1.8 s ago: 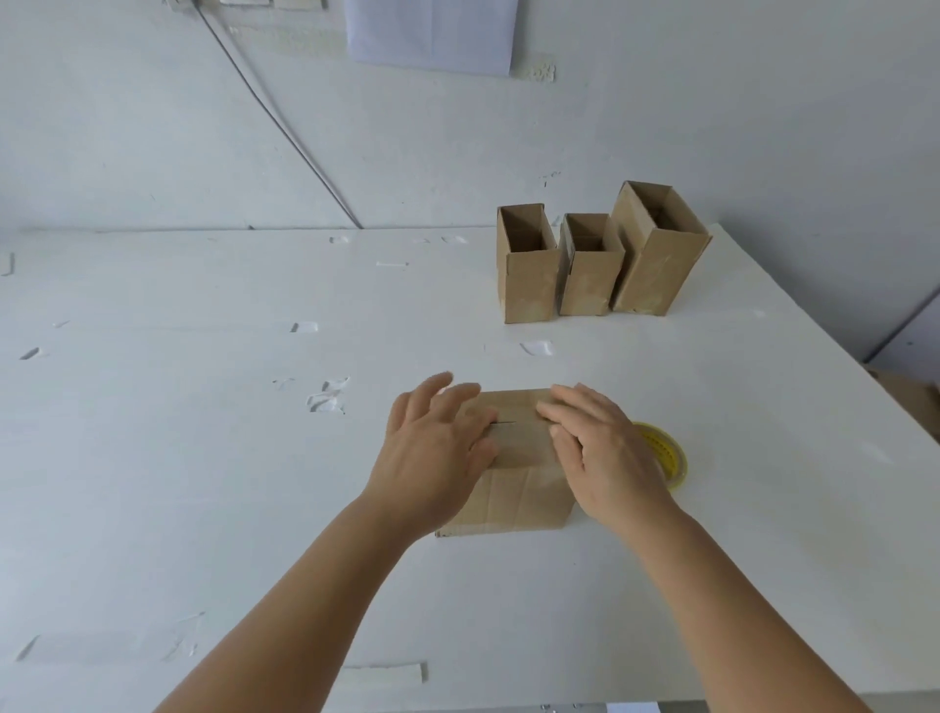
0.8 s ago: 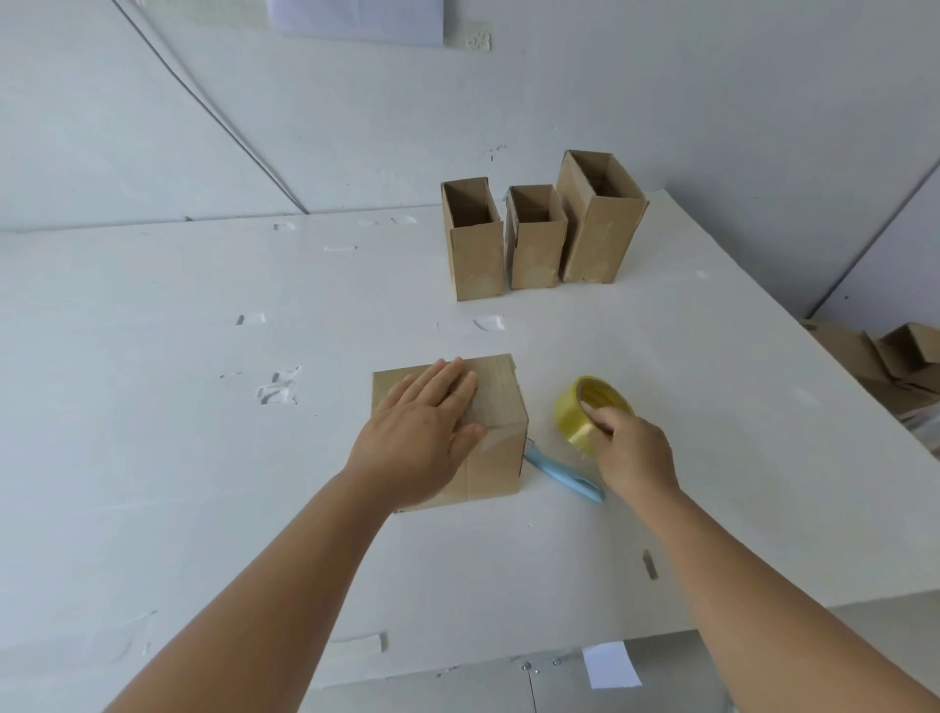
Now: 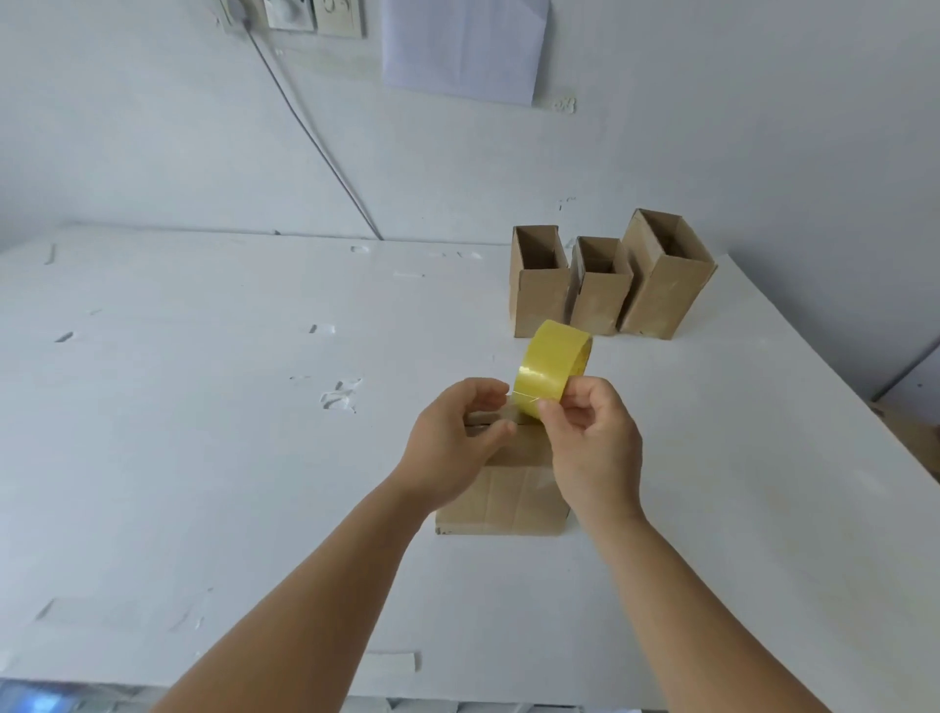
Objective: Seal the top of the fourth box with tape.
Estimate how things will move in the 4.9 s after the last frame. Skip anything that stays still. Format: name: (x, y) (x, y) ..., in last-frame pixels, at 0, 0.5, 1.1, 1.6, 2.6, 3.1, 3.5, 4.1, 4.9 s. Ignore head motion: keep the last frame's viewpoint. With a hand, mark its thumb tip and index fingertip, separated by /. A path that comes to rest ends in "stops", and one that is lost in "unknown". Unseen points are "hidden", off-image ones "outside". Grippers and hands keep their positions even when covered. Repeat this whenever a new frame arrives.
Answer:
yellow tape roll: (552, 368) (545, 368) (542, 380) (499, 387) (489, 391) (488, 388) (489, 384) (623, 402) (625, 442)
left hand: (507, 422)/(507, 390) (502, 396)/(503, 410) (489, 384)/(475, 409) (433, 399)/(419, 411) (430, 424)/(431, 428) (431, 412)/(446, 424) (506, 467)/(479, 374) (499, 466)/(468, 368) (511, 464)/(481, 368)
right hand: (544, 397)/(553, 390) (530, 399)/(545, 397) (552, 390)/(577, 362) (522, 390)/(525, 378) (509, 397)/(523, 359) (509, 387)/(516, 358) (503, 400)/(513, 378) (601, 353)/(608, 369) (596, 407)/(603, 420)

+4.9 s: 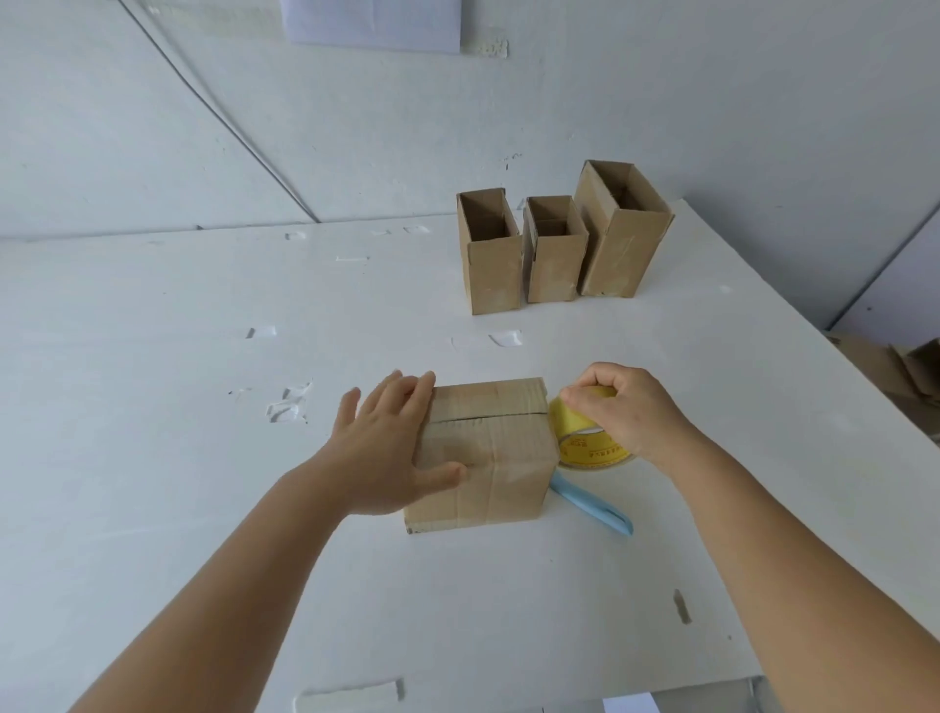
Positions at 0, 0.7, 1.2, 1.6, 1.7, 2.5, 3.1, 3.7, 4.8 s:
closed cardboard box: (479, 453) (461, 458) (455, 461) (466, 481) stops
yellow tape roll: (593, 428) (586, 432) (620, 436) (612, 425) (615, 426) (630, 418) (628, 411) (626, 423) (634, 393)
blue-handled knife: (570, 494) (570, 494) (570, 494) (570, 494) (570, 494) (570, 494) (597, 499) (660, 519) (571, 476)
left hand: (474, 469)/(431, 363) (583, 459)/(553, 367) (572, 430)/(554, 386) (578, 416)/(599, 383) (595, 413)/(604, 396) (600, 413)/(608, 411) (600, 406)/(604, 405) (602, 415)/(609, 412) (608, 398)/(606, 393)
right hand: (560, 390)/(570, 402) (596, 386)/(577, 409) (594, 410)/(596, 416) (601, 378)/(594, 397) (605, 377)/(603, 399) (593, 495)/(603, 478) (608, 500)/(600, 489) (663, 511)/(629, 438) (579, 456)/(580, 441)

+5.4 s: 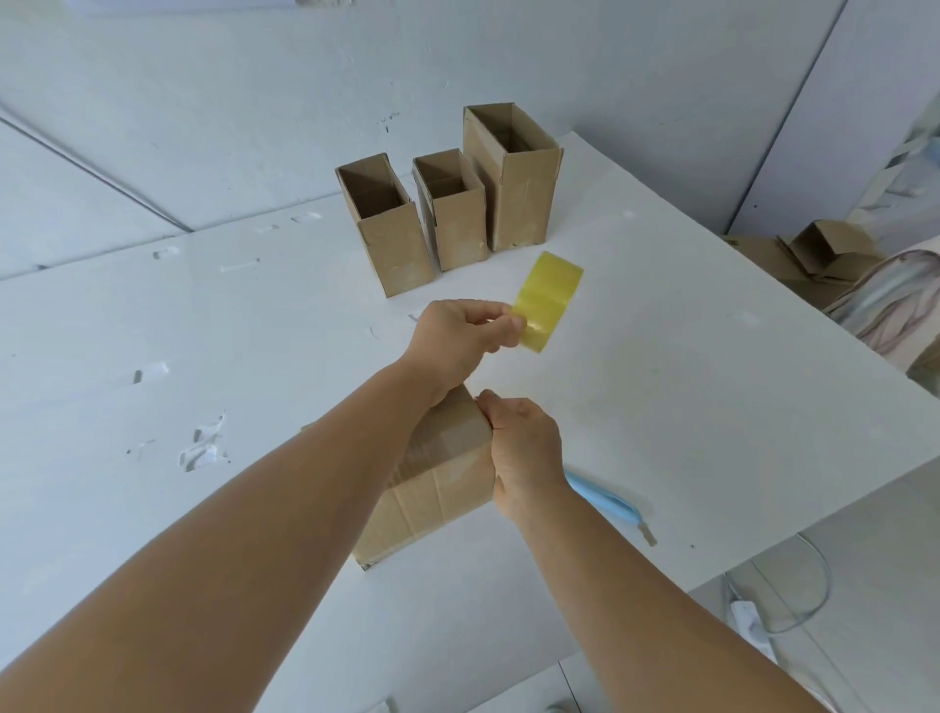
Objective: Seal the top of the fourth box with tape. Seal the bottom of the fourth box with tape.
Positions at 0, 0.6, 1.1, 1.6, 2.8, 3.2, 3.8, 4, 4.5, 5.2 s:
yellow tape roll: (546, 301) (448, 306) (393, 314) (399, 339) (460, 356) (505, 378) (494, 379) (493, 378) (493, 385) (494, 399)
left hand: (518, 319)/(521, 322) (424, 338)/(427, 332) (380, 344)/(398, 353) (365, 382)/(376, 364) (346, 378)/(355, 408) (327, 387)/(336, 407) (326, 394)/(337, 410) (329, 395)/(339, 411) (350, 398)/(363, 411) (409, 414)/(391, 401)
right hand: (477, 394)/(476, 409) (473, 420)/(476, 439) (445, 376)/(413, 379) (420, 286)/(406, 293) (477, 279)/(469, 298) (483, 328)/(484, 344) (468, 331)/(476, 347) (465, 330)/(473, 346) (469, 335)/(477, 352) (474, 342)/(480, 360)

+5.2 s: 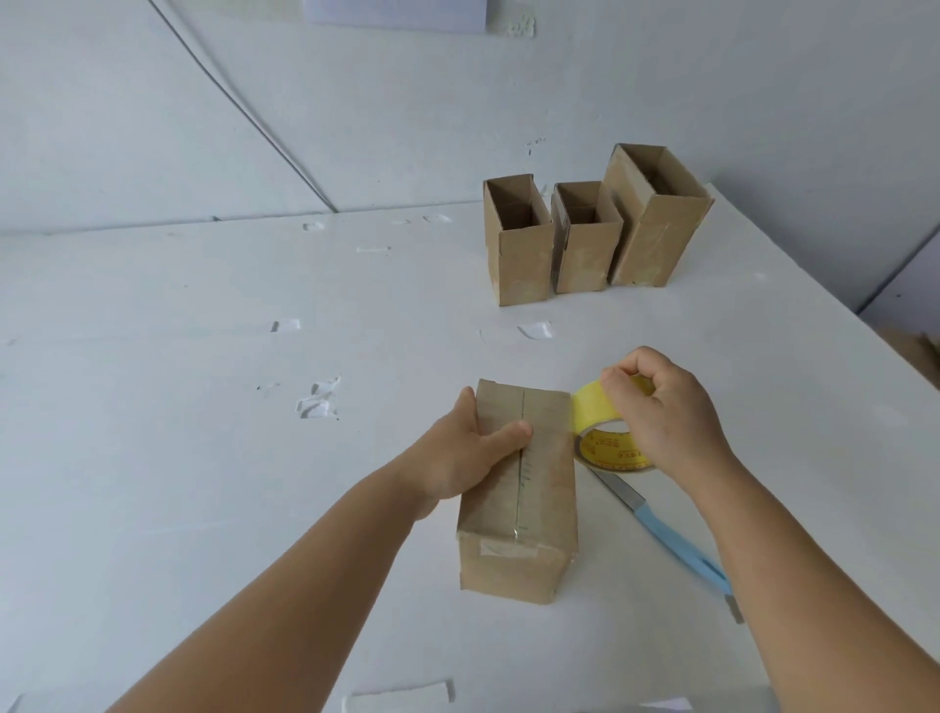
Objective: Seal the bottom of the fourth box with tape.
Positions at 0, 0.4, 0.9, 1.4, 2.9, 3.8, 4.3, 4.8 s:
closed cardboard box: (519, 491) (508, 494) (478, 499) (483, 502) (497, 510) stops
yellow tape roll: (615, 425) (607, 422) (548, 393) (573, 413) (593, 381) (584, 389) (583, 389) (589, 369)
blue-handled knife: (656, 528) (656, 528) (656, 528) (656, 528) (635, 503) (652, 506) (633, 469) (614, 485)
left hand: (534, 418)/(509, 402) (598, 434)/(575, 370) (529, 402)/(505, 364) (529, 404)/(506, 372) (567, 392)/(570, 388) (563, 390)/(558, 384) (566, 391)/(561, 385) (564, 382)/(567, 372)
right hand: (608, 366)/(610, 385) (595, 366)/(593, 379) (545, 343)/(537, 347) (547, 381)/(544, 387) (622, 499)/(613, 471) (644, 493)/(627, 488) (628, 441)/(595, 419) (592, 465)/(543, 440)

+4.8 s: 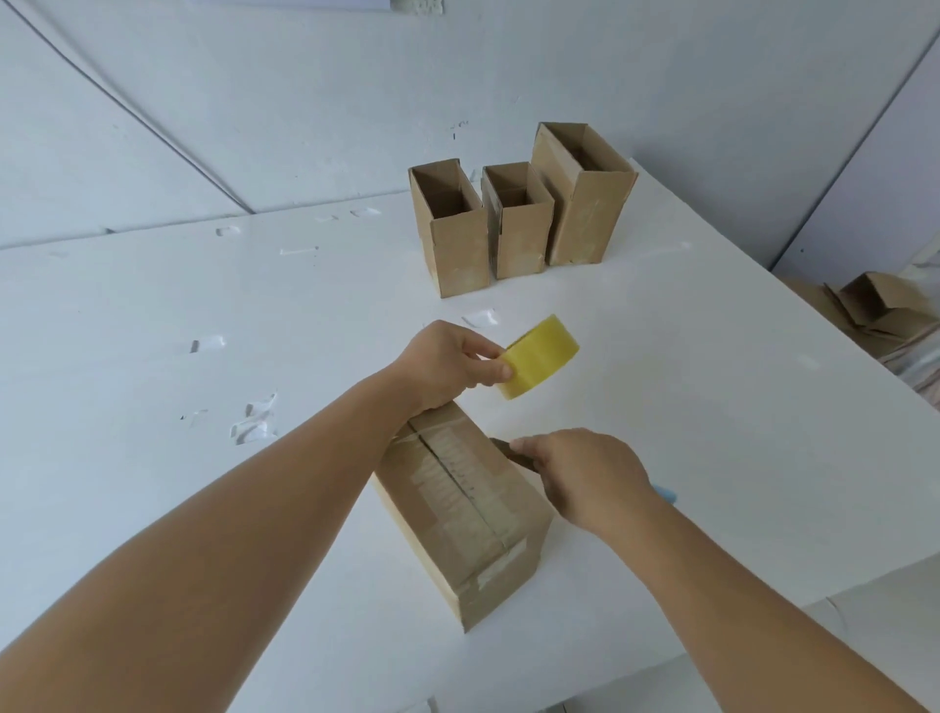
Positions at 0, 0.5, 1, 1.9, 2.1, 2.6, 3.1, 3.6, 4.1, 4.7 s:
closed cardboard box: (464, 512) (464, 512) (464, 511) (455, 514) (463, 516) (400, 455) (391, 456) stops
yellow tape roll: (536, 356) (540, 345) (530, 338) (434, 306) (446, 302) (404, 248) (422, 365) (459, 391) (479, 439) (469, 452)
blue-handled knife: (573, 469) (546, 471) stops
left hand: (513, 372)/(514, 362) (515, 372)/(517, 364) (504, 364)/(506, 359) (421, 344)/(419, 327) (430, 343)/(430, 325) (385, 291)/(388, 278) (367, 408)/(366, 412) (341, 436)/(325, 459) (313, 467)/(298, 481) (306, 481)/(290, 497)
right hand: (550, 452)/(499, 433) (514, 395)/(505, 425) (472, 401)/(469, 413) (456, 418)/(482, 448) (475, 399)/(464, 387) (390, 385)/(405, 368) (451, 299)/(427, 294) (456, 319)/(459, 341) (443, 391)/(454, 399) (430, 413)/(448, 416)

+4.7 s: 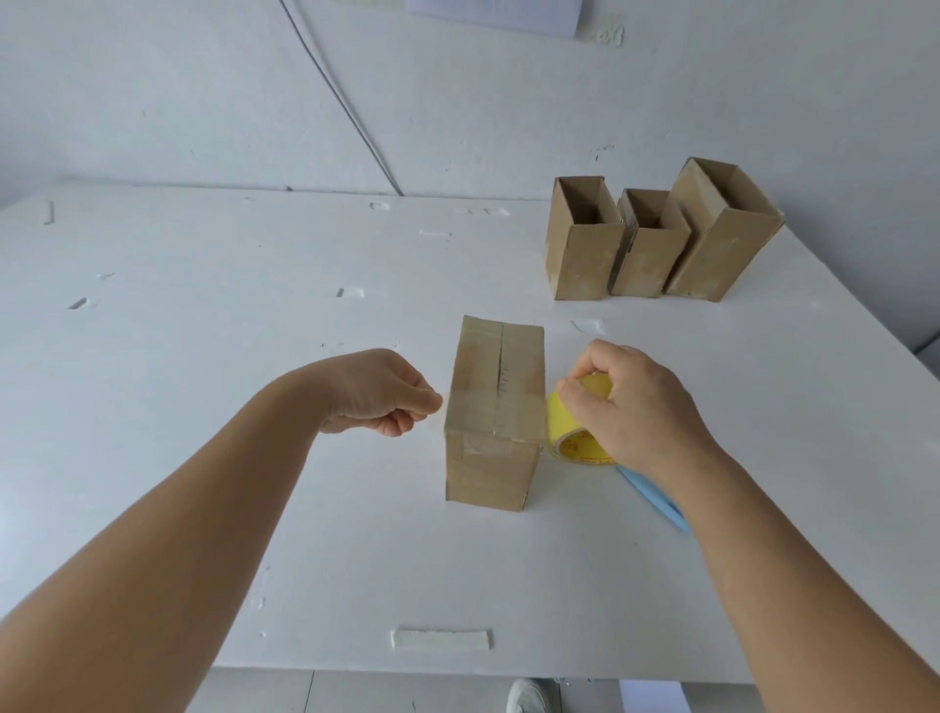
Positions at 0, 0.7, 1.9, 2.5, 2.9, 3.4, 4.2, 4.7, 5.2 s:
yellow tape roll: (586, 419) (585, 436) (586, 409) (611, 418) (615, 417) (636, 398) (625, 398) (626, 397) (643, 374)
blue-handled knife: (634, 479) (634, 479) (634, 479) (634, 479) (634, 479) (634, 479) (683, 518) (645, 477) (601, 480)
left hand: (437, 409)/(425, 416) (431, 406)/(440, 409) (566, 430)/(555, 367) (571, 405)/(575, 366) (600, 404)/(606, 407) (599, 396)/(611, 395) (598, 390)/(605, 391) (596, 395)/(605, 393) (603, 382)/(611, 382)
right hand: (561, 377)/(573, 385) (566, 389)/(582, 399) (598, 366)/(595, 382) (604, 370)/(604, 387) (611, 370)/(627, 379) (643, 451)/(647, 438) (673, 503)/(666, 520) (642, 454)/(594, 409) (601, 492)/(572, 431)

